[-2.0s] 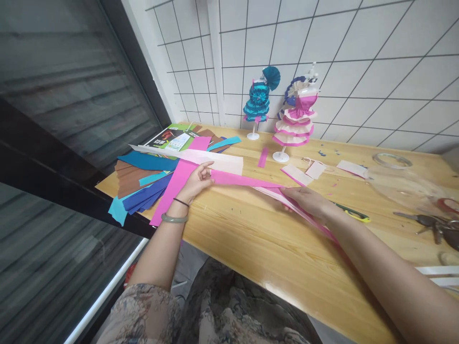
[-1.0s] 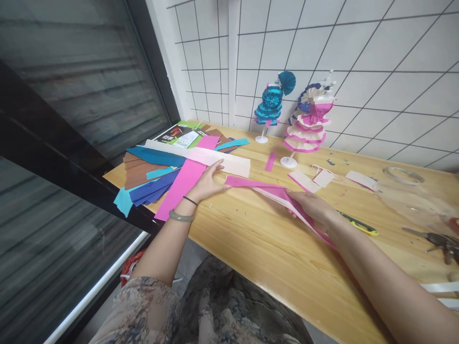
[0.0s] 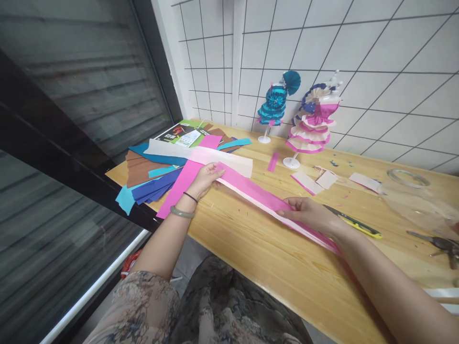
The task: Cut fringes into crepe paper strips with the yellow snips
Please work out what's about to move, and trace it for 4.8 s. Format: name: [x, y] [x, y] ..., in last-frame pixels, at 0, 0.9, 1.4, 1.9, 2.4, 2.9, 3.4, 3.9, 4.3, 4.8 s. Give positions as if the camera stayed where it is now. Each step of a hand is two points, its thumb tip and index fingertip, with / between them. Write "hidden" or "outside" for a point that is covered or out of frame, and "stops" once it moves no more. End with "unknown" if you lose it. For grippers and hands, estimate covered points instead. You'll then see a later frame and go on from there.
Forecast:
pink crepe paper strip with pale edge: [271, 203] [274, 202] [276, 203] [280, 205] [287, 209] [287, 202] [287, 200] [298, 205] [304, 207] [306, 208]
left hand: [225, 172]/[225, 168] [220, 168]/[218, 161] [220, 167]/[217, 159] [215, 162]/[209, 155] [281, 212]/[286, 217] [283, 207]/[275, 206] [291, 207]/[283, 206] [301, 209]/[293, 209] [321, 223]/[315, 223] [345, 235]/[336, 237]
right hand: [279, 216]/[281, 218] [292, 216]/[286, 221] [292, 222]/[288, 223] [291, 219]/[287, 213] [291, 207]/[294, 210] [295, 202]/[293, 202] [294, 198]/[292, 199] [306, 211]/[298, 200] [313, 206]/[307, 196] [319, 205]/[310, 196]

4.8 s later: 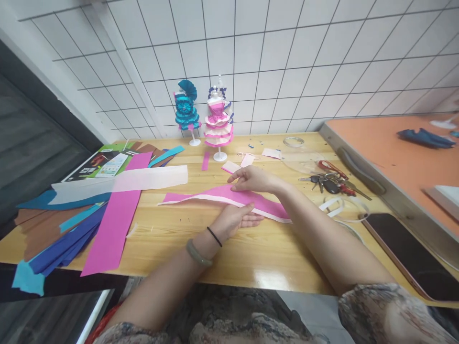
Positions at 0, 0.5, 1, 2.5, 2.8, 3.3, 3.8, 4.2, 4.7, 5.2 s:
pink crepe paper strip with pale edge: [228, 195] [228, 198] [230, 205] [235, 203] [235, 206] [233, 209] [234, 209] [234, 209] [227, 201] [198, 199]
thin roll of double-sided tape: [348, 232] [348, 232] [348, 232] [348, 232] [348, 232] [348, 232] [348, 232] [348, 232] [319, 245] [295, 233]
curled white tape backing strip: [334, 205] [334, 205] [334, 205] [334, 205] [334, 205] [329, 212] [337, 214] [337, 214] [323, 218] [312, 219]
left hand: [257, 205]/[255, 208] [255, 208]/[255, 210] [264, 216]/[266, 222] [273, 213]/[274, 215] [277, 215]/[279, 223] [279, 220]/[281, 227] [282, 221]/[285, 231] [276, 220]/[278, 229] [251, 212]/[251, 218] [216, 205]/[214, 201]
right hand: [233, 190]/[229, 184] [282, 190]/[279, 185] [334, 221]/[332, 219] [298, 224]/[300, 231] [299, 225]/[301, 230] [301, 226]/[302, 229] [304, 228]/[304, 228] [303, 228]/[303, 230] [291, 250]/[303, 232] [287, 251]/[294, 250]

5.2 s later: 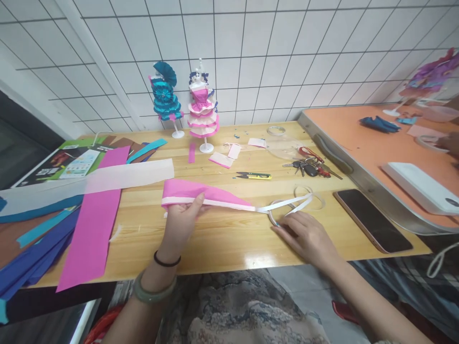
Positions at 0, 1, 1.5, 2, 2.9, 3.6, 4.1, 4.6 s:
pink crepe paper strip with pale edge: [188, 192] [184, 193] [185, 192] [191, 188] [183, 183] [178, 183] stops
yellow snips: [254, 176] [254, 176] [254, 176] [254, 176] [250, 175] [241, 226] [234, 220] [233, 209]
thin roll of double-sided tape: [283, 214] [281, 198] [281, 198] [280, 197] [266, 200] stops
curled white tape backing strip: [298, 199] [302, 191] [306, 191] [303, 190] [278, 199] stops
left hand: [207, 195]/[205, 192] [199, 197]/[200, 195] [203, 190]/[206, 196] [244, 193]/[248, 200] [235, 189]/[233, 195] [235, 189]/[232, 191] [231, 186]/[228, 194] [230, 187]/[226, 195]
right hand: [277, 231]/[283, 230] [272, 210]/[271, 202] [268, 205]/[266, 209] [273, 209]/[271, 213] [258, 177]/[257, 181] [243, 211]/[237, 218] [238, 205]/[233, 212] [237, 197]/[232, 203]

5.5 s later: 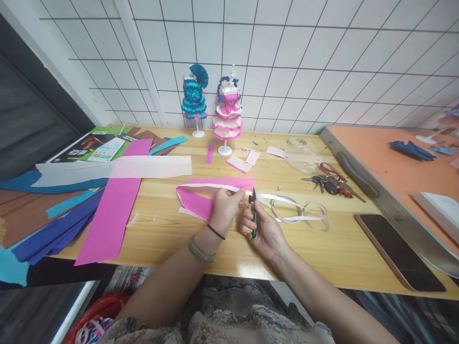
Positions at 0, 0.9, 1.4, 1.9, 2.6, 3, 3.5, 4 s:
pink crepe paper strip with pale edge: [195, 184] [196, 184] [196, 184] [195, 180] [195, 181] [193, 181] [206, 179] [211, 181]
yellow snips: [253, 213] [254, 213] [255, 214] [263, 217] [272, 203] [276, 205] [305, 188] [282, 179]
curled white tape backing strip: [306, 213] [306, 213] [306, 213] [306, 213] [315, 209] [310, 203] [338, 202] [338, 202]
left hand: [247, 189]/[242, 197] [247, 190]/[243, 196] [248, 189]/[242, 195] [243, 183]/[235, 185] [235, 178]/[233, 185] [232, 177]/[230, 185] [247, 183]/[245, 187] [252, 186]/[256, 192]
right hand: [254, 200]/[250, 206] [255, 202]/[252, 207] [256, 202]/[252, 207] [267, 201]/[257, 207] [275, 208]/[274, 206] [280, 210]/[279, 209] [290, 194]/[297, 197] [263, 190]/[273, 189]

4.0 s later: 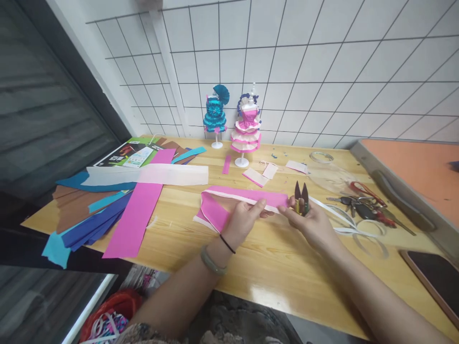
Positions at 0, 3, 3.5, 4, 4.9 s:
pink crepe paper strip with pale edge: [226, 193] [205, 209] [233, 231] [252, 236] [247, 238]
yellow snips: [301, 199] [293, 207] [305, 187] [282, 186] hidden
left hand: [268, 201]/[272, 208] [135, 161]/[153, 155] [255, 212]/[273, 218] [263, 212]/[263, 207] [255, 210]/[252, 210]
right hand: [280, 207]/[291, 207] [279, 215]/[278, 199] [278, 199]/[270, 180] [262, 200]/[257, 183] [265, 205]/[267, 218]

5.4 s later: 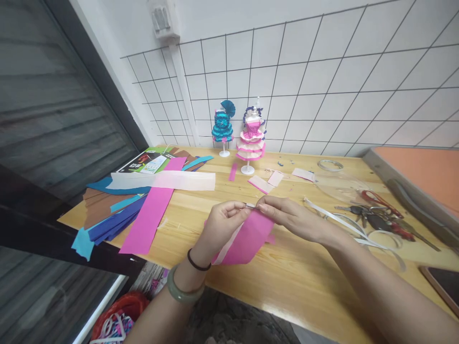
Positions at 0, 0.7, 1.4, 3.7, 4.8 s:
pink crepe paper strip with pale edge: [248, 239] [249, 232] [265, 217] [223, 196] [238, 199]
yellow snips: hidden hidden [290, 185] [284, 196] [259, 214]
left hand: [253, 211]/[254, 211] [256, 207]/[257, 211] [266, 224]/[264, 207] [167, 166]/[168, 164] [249, 183]/[241, 172]
right hand: [261, 207]/[262, 220] [261, 202]/[266, 216] [276, 197]/[270, 184] [280, 212]/[276, 207] [247, 221]/[245, 217]

